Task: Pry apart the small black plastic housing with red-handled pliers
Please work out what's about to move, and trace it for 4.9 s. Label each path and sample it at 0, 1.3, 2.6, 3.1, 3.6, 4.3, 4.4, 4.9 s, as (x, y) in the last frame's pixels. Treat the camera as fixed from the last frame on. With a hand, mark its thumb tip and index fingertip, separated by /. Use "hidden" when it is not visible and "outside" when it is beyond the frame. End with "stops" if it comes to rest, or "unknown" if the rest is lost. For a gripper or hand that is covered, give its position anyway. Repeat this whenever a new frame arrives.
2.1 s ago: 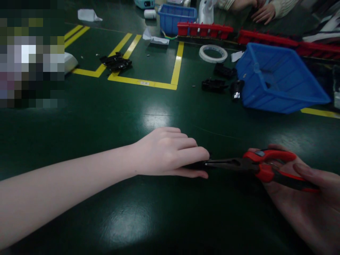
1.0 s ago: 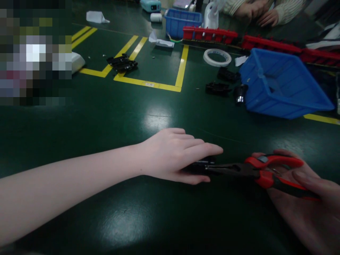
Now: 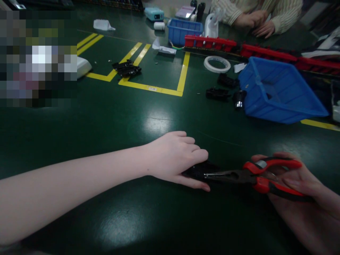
red-handled needle-nose pliers: (256, 177) (254, 177) (254, 175) (260, 156) (253, 158) (248, 178) (245, 190) (244, 192)
small black plastic housing: (200, 171) (199, 171) (197, 166) (192, 160) (193, 160) (196, 158) stops
left hand: (209, 194)/(194, 165) (209, 191)/(193, 165) (212, 192)/(191, 165) (203, 181)/(185, 160) (204, 181)/(185, 159) (205, 178)/(190, 156) stops
right hand: (282, 172)/(275, 155) (280, 174)/(272, 159) (286, 175)/(276, 158) (298, 155)/(293, 148) (266, 189)/(296, 144) (281, 200)/(266, 147) (284, 197)/(264, 153) (257, 204)/(257, 168)

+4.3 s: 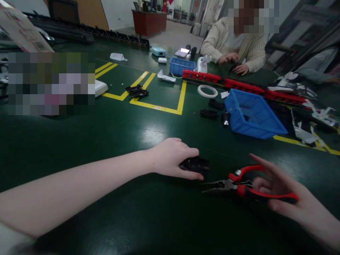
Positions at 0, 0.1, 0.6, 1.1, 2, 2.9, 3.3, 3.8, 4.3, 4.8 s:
red-handled needle-nose pliers: (237, 184) (236, 194) (235, 196) (242, 187) (222, 145) (213, 145) stops
small black plastic housing: (194, 165) (194, 165) (194, 164) (192, 150) (191, 153) stops
left hand: (203, 182)/(189, 164) (202, 181)/(189, 163) (202, 181)/(190, 164) (202, 163)/(203, 144) (201, 165)/(205, 150) (201, 164)/(196, 153) (199, 163)/(198, 150) stops
right hand: (262, 199)/(249, 158) (263, 195)/(248, 162) (246, 205)/(243, 174) (250, 193)/(235, 167) (207, 152)/(213, 138) (211, 149)/(212, 146) (209, 147)/(211, 148) stops

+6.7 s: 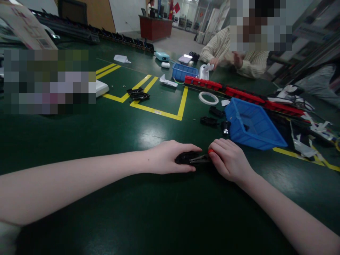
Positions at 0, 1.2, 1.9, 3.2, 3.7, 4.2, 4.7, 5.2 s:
red-handled needle-nose pliers: (210, 154) (210, 153) (212, 153) (216, 158) (220, 160) stops
right hand: (209, 151)/(212, 157) (209, 151)/(208, 151) (211, 151)/(211, 154) (218, 166)/(223, 146) (221, 168)/(222, 150) (222, 169)/(223, 153) stops

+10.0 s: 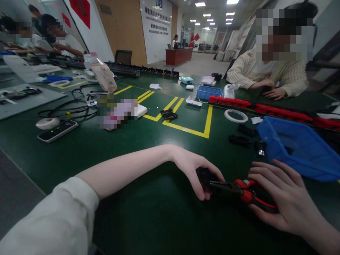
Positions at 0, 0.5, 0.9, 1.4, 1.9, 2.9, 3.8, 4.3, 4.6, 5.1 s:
red-handled needle-nose pliers: (243, 191) (251, 183) (250, 184) (249, 184) (249, 183) (246, 183) stops
small black plastic housing: (208, 178) (214, 169) (214, 170) (214, 171) (214, 170) (211, 168) stops
left hand: (203, 202)/(228, 194) (223, 187)/(232, 170) (223, 191)/(235, 171) (220, 188)/(232, 173) (221, 188)/(233, 172) stops
right hand: (248, 200)/(247, 179) (256, 192)/(258, 175) (254, 192)/(256, 175) (255, 192)/(256, 175) (255, 192)/(256, 176) (252, 193)/(252, 178) stops

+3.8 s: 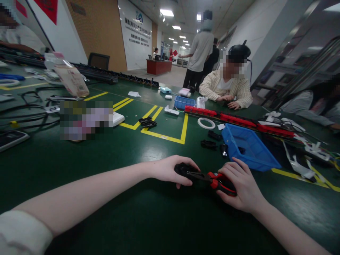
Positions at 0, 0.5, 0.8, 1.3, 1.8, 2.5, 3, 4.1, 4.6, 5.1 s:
left hand: (192, 187)/(200, 174) (192, 187)/(200, 173) (192, 187)/(200, 173) (193, 187)/(200, 173) (193, 187)/(202, 173) (192, 189)/(202, 175) (193, 191)/(203, 176) (194, 194)/(199, 180) (193, 193)/(199, 179) (193, 191)/(200, 178)

